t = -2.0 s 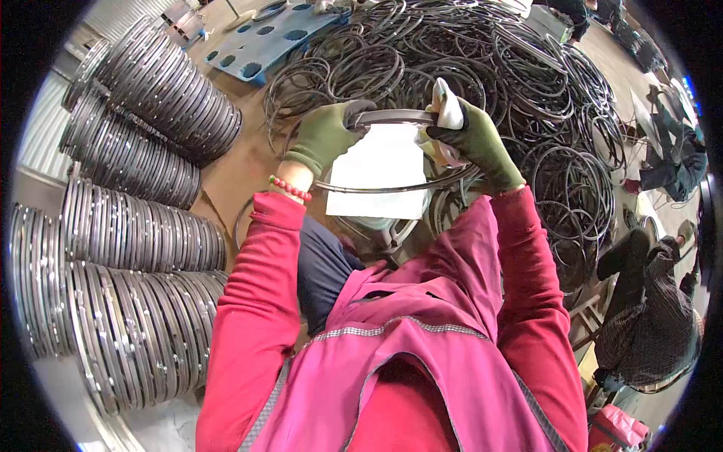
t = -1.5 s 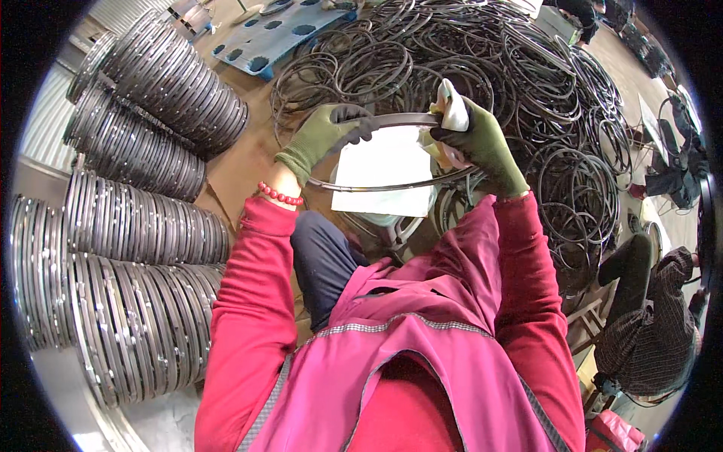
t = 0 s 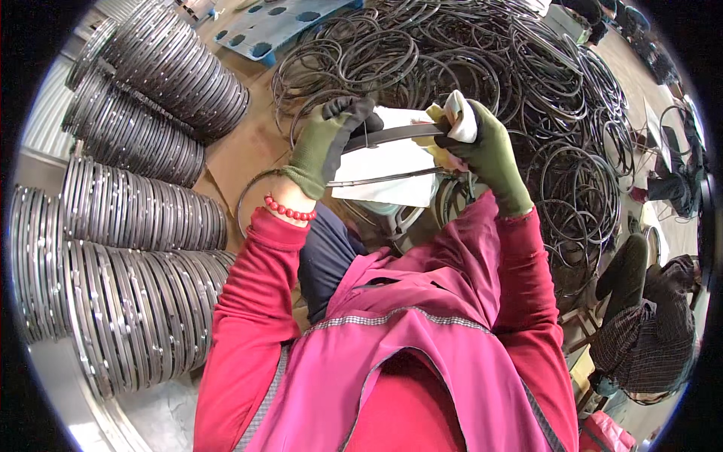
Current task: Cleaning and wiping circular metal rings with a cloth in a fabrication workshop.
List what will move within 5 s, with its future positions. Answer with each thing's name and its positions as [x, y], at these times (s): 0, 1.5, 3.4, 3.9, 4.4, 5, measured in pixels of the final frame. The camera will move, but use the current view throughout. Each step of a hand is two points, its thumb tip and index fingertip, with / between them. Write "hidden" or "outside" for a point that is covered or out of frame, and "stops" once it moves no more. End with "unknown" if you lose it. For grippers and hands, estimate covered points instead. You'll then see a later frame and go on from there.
dark metal ring with tabs: [390, 155] [382, 145] [422, 211] stops
multicolored wiping cloth: [454, 124] [427, 113] [513, 158] [492, 176] [482, 182] [473, 187]
left hand: [365, 106]/[371, 113] [356, 125]/[367, 138] [345, 220]/[364, 234] [260, 282]/[255, 279] [273, 312]/[266, 302] [282, 310]/[278, 306]
right hand: [435, 141]/[451, 106] [416, 125]/[427, 100] [528, 162]/[515, 148] [493, 179]/[493, 156] [490, 171]/[489, 155] [476, 170]/[475, 160]

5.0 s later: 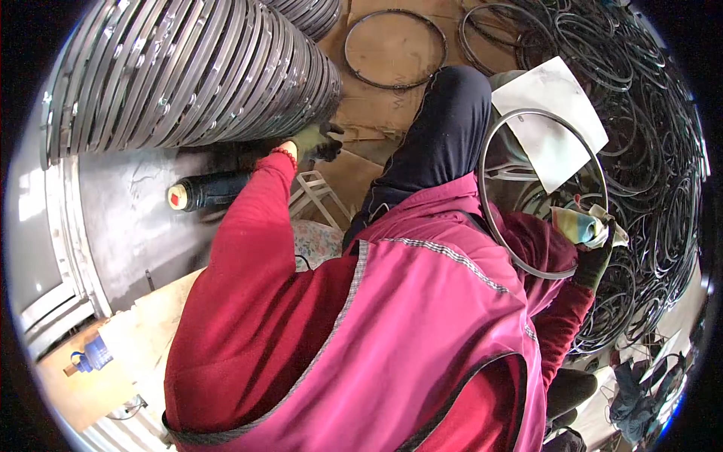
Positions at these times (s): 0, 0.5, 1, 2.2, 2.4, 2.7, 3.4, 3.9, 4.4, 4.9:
multicolored wiping cloth: [586, 226] [584, 223] [593, 224] [594, 233] [589, 225] [579, 214] [554, 180] [553, 172] [581, 193] [589, 187]
left hand: [336, 142]/[333, 134] [331, 148]/[329, 136] [371, 94]/[367, 83] [543, 218]/[548, 203] [558, 217]/[558, 208] [569, 221]/[579, 187] [538, 168]/[558, 158] [534, 166]/[553, 155] [575, 130]/[577, 125] [563, 209]/[560, 189]
right hand: [603, 223]/[605, 213] [595, 227]/[601, 212] [610, 231]/[616, 214] [610, 249]/[611, 222] [611, 247]/[612, 220] [604, 210]/[595, 185] [609, 214]/[610, 195] [615, 211]/[617, 193] [600, 210]/[601, 196] [602, 204]/[603, 197]

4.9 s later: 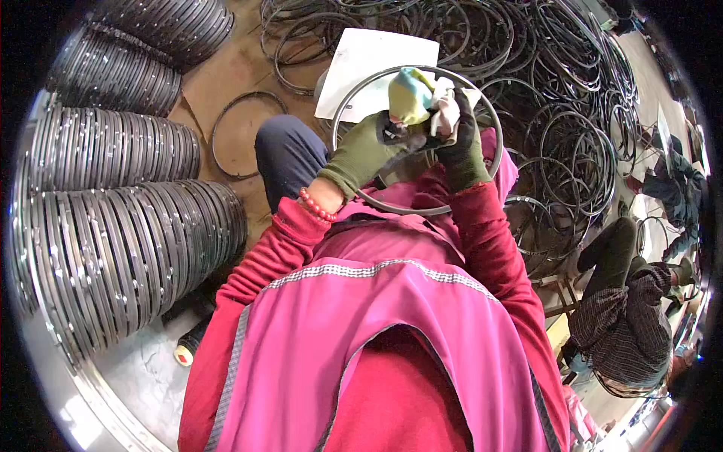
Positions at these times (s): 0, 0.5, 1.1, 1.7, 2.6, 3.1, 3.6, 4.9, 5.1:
dark metal ring with tabs: [417, 139] [417, 139] [417, 139] [417, 139] [417, 139] [426, 137] [417, 99] [359, 29] [361, 30]
multicolored wiping cloth: [423, 102] [447, 109] [481, 93] [505, 114] [542, 178] [540, 202] [533, 198] [554, 114] [565, 89]
left hand: [415, 142]/[404, 129] [369, 132]/[380, 129] [371, 191]/[385, 200] [241, 249]/[241, 247] [377, 184]/[383, 164] [452, 207]/[450, 199] [450, 133]/[442, 125] [177, 95]/[189, 121] [177, 102]/[189, 126]
right hand: [447, 101]/[443, 94] [460, 103]/[458, 95] [484, 105]/[496, 95] [518, 96]/[502, 96] [536, 181]/[561, 173] [526, 204]/[557, 197] [516, 199]/[552, 193] [589, 115]/[575, 101] [582, 86]/[560, 67]

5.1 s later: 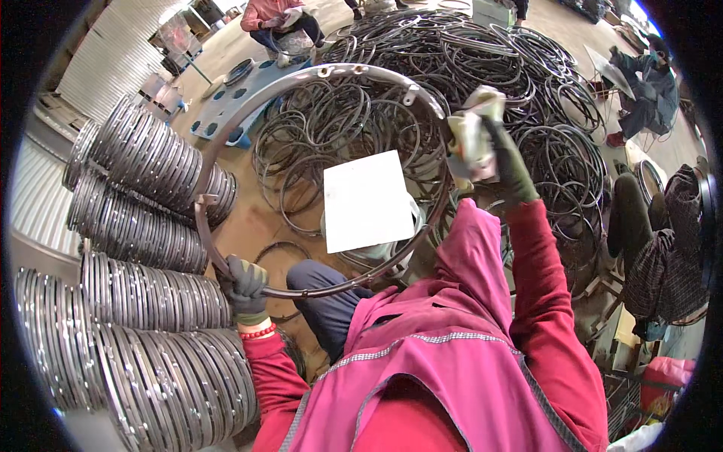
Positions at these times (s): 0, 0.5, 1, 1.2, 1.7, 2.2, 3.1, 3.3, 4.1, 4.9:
dark metal ring with tabs: [325, 182] [360, 171] [371, 179] [368, 181] [377, 175] [376, 182] [375, 185] [383, 184] [372, 193] [351, 176]
multicolored wiping cloth: [476, 138] [409, 126] [354, 154] [350, 149] [346, 152] [371, 138] [392, 142] [403, 143] [398, 144] [401, 126]
left hand: [223, 265]/[236, 281] [251, 220]/[241, 209] [341, 179]/[326, 148] [335, 177]/[325, 161] [342, 167]/[339, 157] [329, 173]/[326, 162] [339, 170]/[336, 165] [343, 167]/[342, 165] [346, 169]/[347, 161] [314, 167]/[310, 152]
right hand: [483, 125]/[464, 122] [404, 130]/[407, 109] [367, 161]/[361, 142] [366, 155]/[359, 134] [367, 154]/[356, 130] [382, 152]/[375, 125] [386, 152]/[385, 127] [395, 153]/[395, 129] [391, 156]/[388, 127] [391, 131]/[392, 114]

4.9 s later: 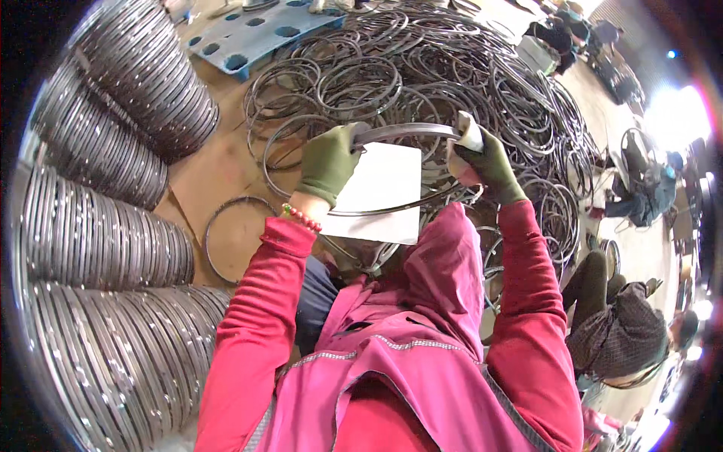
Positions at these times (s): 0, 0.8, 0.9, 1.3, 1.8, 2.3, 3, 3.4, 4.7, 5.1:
dark metal ring with tabs: [395, 172] [420, 180] [414, 187] [395, 188] [416, 182] [388, 181] [412, 181] [406, 185] [386, 187] [396, 186]
multicolored wiping cloth: [467, 145] [434, 147] [431, 146] [432, 144] [444, 146] [458, 165] [430, 148] [411, 151] [448, 176] [373, 149]
left hand: [363, 147]/[365, 129] [398, 157]/[404, 143] [413, 160]/[412, 144] [388, 163]/[386, 148] [360, 160]/[371, 140] [300, 169]/[301, 153] [397, 161]/[397, 128] [378, 161]/[379, 141] [320, 160]/[336, 135] [358, 158]/[356, 142]
right hand: [457, 146]/[461, 128] [442, 163]/[441, 139] [442, 161]/[438, 134] [440, 160]/[436, 130] [444, 161]/[445, 142] [447, 170]/[451, 149] [433, 165]/[433, 137] [424, 169]/[420, 145] [436, 183]/[435, 167] [399, 164]/[391, 146]

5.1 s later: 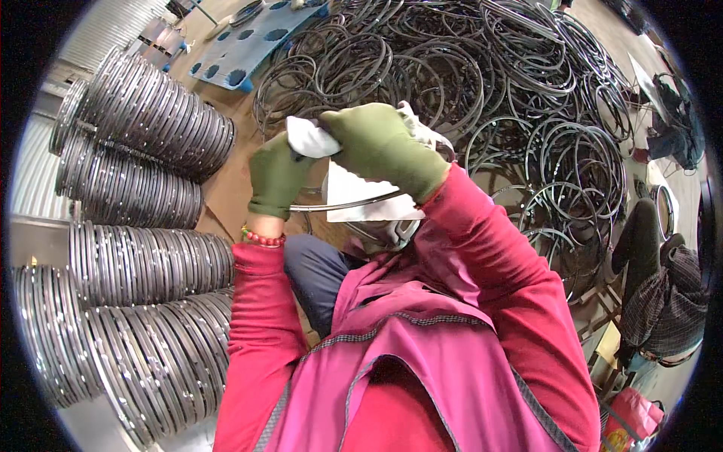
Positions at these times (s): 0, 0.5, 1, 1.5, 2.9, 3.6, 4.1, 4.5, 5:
dark metal ring with tabs: [356, 167] [341, 167] [361, 168] [361, 166] [339, 162] [358, 152] [341, 164] [353, 160] [337, 161]
multicolored wiping cloth: [315, 138] [420, 131] [411, 109] [370, 113] [414, 125] [430, 87] [342, 122] [304, 140] [411, 132]
left hand: [312, 149]/[306, 134] [263, 170]/[259, 147] [340, 147]/[334, 111] [316, 148]/[312, 124] [257, 162]/[257, 150] [316, 148]/[305, 114] [284, 156]/[284, 135] [301, 151]/[295, 138] [259, 171]/[258, 147]
right hand: [347, 144]/[336, 129] [408, 138]/[410, 118] [402, 116]/[397, 93] [380, 133]/[381, 107] [401, 131]/[402, 114] [420, 88]/[420, 61] [352, 137]/[352, 118] [332, 146]/[328, 131] [400, 139]/[401, 122]

